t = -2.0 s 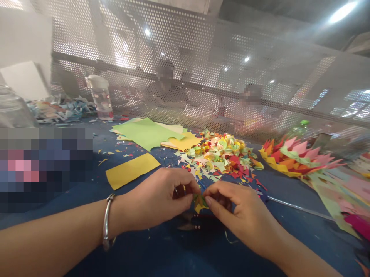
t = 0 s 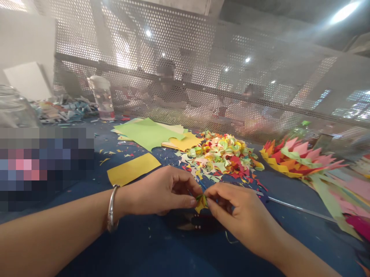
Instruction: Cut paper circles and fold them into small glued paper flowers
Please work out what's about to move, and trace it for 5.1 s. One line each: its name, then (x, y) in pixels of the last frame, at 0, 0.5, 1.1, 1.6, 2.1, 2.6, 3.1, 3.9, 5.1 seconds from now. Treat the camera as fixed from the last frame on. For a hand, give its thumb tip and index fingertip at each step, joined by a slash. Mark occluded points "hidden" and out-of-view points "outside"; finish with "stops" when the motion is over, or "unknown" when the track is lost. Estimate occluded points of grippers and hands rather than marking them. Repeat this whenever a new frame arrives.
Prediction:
small green and yellow paper flower: (201, 202) (202, 202) (201, 202) (200, 203) (197, 209) (194, 222) (204, 204) (206, 195) (204, 197)
left hand: (200, 204)/(200, 199) (203, 210)/(199, 199) (202, 201)/(200, 199) (202, 199)/(199, 197) (201, 203)/(201, 196) (204, 209)/(204, 203) (201, 182)/(199, 181) (188, 194)/(200, 195) (194, 197)/(197, 199)
right hand: (208, 200)/(206, 207) (209, 201)/(205, 209) (208, 202)/(206, 209) (209, 206)/(208, 215) (207, 214)/(203, 217) (205, 229)/(195, 224) (210, 212)/(205, 207) (212, 201)/(209, 199) (210, 204)/(206, 203)

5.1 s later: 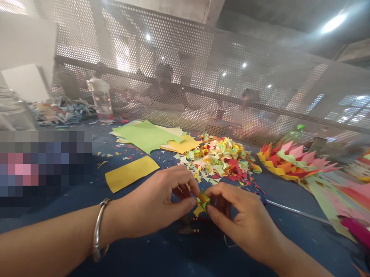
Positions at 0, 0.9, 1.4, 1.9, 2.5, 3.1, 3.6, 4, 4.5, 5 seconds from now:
small green and yellow paper flower: (203, 200) (201, 200) (201, 201) (201, 201) (201, 199) (201, 199) (202, 196) (201, 193) (201, 190) (198, 188)
right hand: (209, 207)/(205, 206) (207, 207)/(204, 207) (206, 208)/(202, 209) (204, 207)/(203, 208) (206, 205)/(203, 205) (204, 206)/(202, 206) (206, 201)/(197, 198) (208, 198)/(201, 192) (208, 193)/(200, 190) (206, 193)/(196, 189)

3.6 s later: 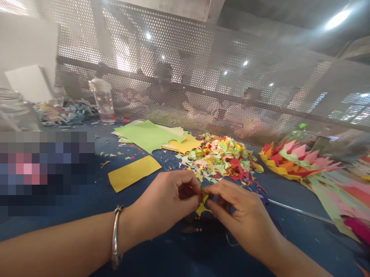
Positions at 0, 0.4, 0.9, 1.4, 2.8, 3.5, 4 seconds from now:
small green and yellow paper flower: (204, 195) (204, 193) (203, 190) (200, 187) (203, 184) (204, 183) (204, 186)
left hand: (197, 200)/(198, 201) (200, 198)/(198, 196) (197, 195)/(199, 195) (192, 195)/(194, 197) (193, 189)/(196, 190) (194, 187)/(199, 189) (195, 189)/(198, 193)
right hand: (209, 201)/(200, 197) (210, 198)/(204, 192) (210, 193)/(202, 189) (209, 192)/(198, 188) (212, 188)/(205, 187) stops

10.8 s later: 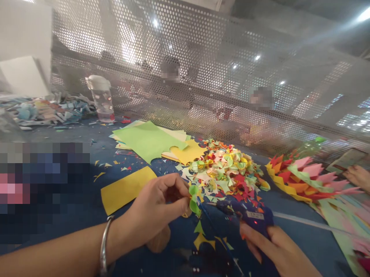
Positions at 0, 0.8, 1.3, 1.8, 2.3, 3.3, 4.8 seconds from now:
small green and yellow paper flower: (194, 200) (175, 209) (176, 209) (160, 175) (172, 197) (172, 199) (181, 213)
blue hot glue gun: (252, 216) (267, 220) (263, 223) (259, 220) stops
left hand: (189, 204)/(184, 199) (168, 209)/(166, 210) (170, 210)/(168, 209) (160, 179)/(155, 178) (170, 200)/(165, 197) (166, 201)/(163, 201) (169, 215)/(170, 223)
right hand: (243, 221)/(258, 256) (256, 220)/(261, 241) (255, 225)/(278, 249) (222, 232)/(221, 238) (214, 223)/(213, 229) (190, 212)/(185, 216) (193, 223)/(195, 231)

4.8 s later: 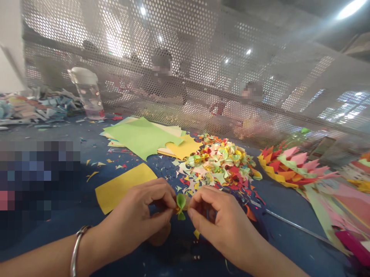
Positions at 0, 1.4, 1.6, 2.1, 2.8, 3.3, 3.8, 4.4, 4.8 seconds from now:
small green and yellow paper flower: (180, 206) (182, 207) (182, 206) (177, 192) (182, 194) (228, 155) hidden hidden hidden
left hand: (169, 209)/(170, 216) (167, 212)/(172, 217) (169, 208)/(171, 214) (169, 196)/(168, 202) (175, 202)/(173, 211) (168, 190)/(168, 186) (149, 173)/(151, 170) (144, 172)/(145, 163) (153, 176)/(144, 164)
right hand: (193, 214)/(195, 221) (192, 215)/(194, 223) (193, 210)/(194, 218) (193, 207)/(192, 215) (191, 203)/(191, 212) (227, 158)/(228, 163) (240, 150)/(242, 156) (212, 212)/(217, 223) (212, 223)/(214, 232)

